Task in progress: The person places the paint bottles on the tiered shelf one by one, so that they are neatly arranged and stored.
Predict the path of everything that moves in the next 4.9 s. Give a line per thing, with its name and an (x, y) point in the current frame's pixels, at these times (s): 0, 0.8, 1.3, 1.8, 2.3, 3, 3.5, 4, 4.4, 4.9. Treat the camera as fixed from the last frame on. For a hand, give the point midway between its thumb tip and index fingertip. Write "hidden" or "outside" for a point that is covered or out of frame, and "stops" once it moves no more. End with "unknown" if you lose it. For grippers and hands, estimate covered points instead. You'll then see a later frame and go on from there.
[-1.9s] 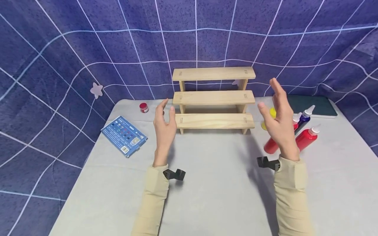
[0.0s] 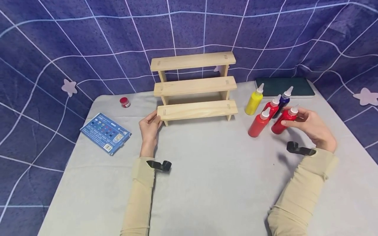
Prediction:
large red paint bottle: (284, 121) (290, 115) (289, 114) (283, 111) (262, 103) (223, 87) (220, 73) stops
right hand: (279, 117) (286, 113) (284, 111) (277, 110) (256, 100) (215, 82) (212, 66) (210, 68) (210, 67) (225, 66)

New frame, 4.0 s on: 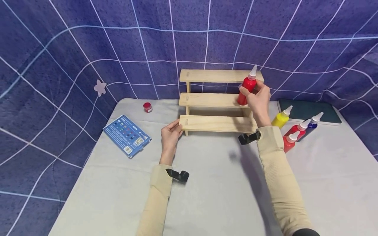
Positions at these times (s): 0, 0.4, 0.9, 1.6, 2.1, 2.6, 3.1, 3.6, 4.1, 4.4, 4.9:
dark blue paint bottle: (310, 127) (310, 127) (310, 127) (310, 127) (310, 127) (312, 125) (312, 126) (323, 124) (341, 119) (342, 116) (308, 111)
right hand: (240, 83) (240, 83) (260, 83) (307, 108) (325, 111) (308, 119) (300, 125) (313, 120) (333, 115) (333, 111) (298, 108)

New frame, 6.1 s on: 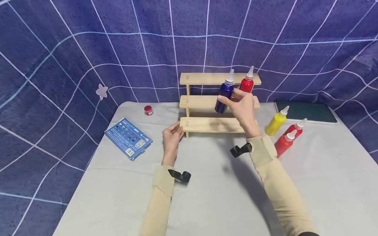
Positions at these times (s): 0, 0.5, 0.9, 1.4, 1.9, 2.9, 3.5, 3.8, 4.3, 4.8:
dark blue paint bottle: (224, 96) (211, 90) stops
small red paint bottle: (294, 130) (294, 130) (294, 130) (294, 130) (294, 130) (294, 130) (295, 128) (294, 129) (302, 125) (308, 115)
right hand: (217, 92) (204, 87) (201, 88) (206, 87) (233, 91) (316, 101) (295, 125) (287, 131) (296, 125) (305, 112)

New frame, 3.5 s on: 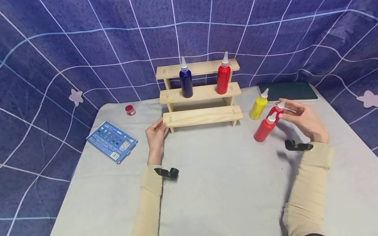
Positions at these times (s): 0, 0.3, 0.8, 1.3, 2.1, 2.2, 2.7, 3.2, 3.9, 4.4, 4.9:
small red paint bottle: (276, 112) (276, 113) (282, 108) (285, 98) (257, 93) (251, 94) (228, 101) (223, 104) stops
right hand: (275, 109) (268, 116) (276, 109) (281, 95) (252, 88) (246, 89) (222, 97) (218, 100) (221, 97) (256, 82) (273, 87)

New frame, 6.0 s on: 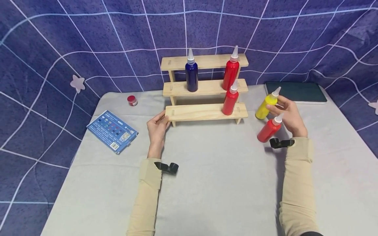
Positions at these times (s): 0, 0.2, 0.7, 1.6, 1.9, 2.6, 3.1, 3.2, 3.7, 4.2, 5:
yellow paint bottle: (266, 106) (271, 103) (280, 96) (241, 101) (222, 107) (209, 103) stops
right hand: (263, 101) (267, 99) (278, 91) (238, 96) (218, 104) (204, 98) (201, 98) (201, 99) (211, 95) (240, 94) (267, 120)

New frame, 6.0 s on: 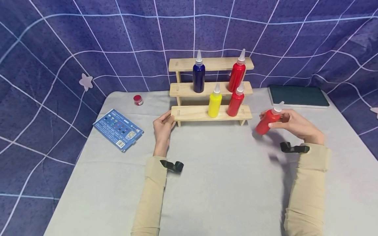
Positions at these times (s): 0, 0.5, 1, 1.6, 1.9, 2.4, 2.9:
orange-red paint bottle: (268, 122) (243, 121) (218, 118) (192, 105) (189, 104) stops
right hand: (261, 121) (236, 121) (211, 118) (186, 106) (183, 103) stops

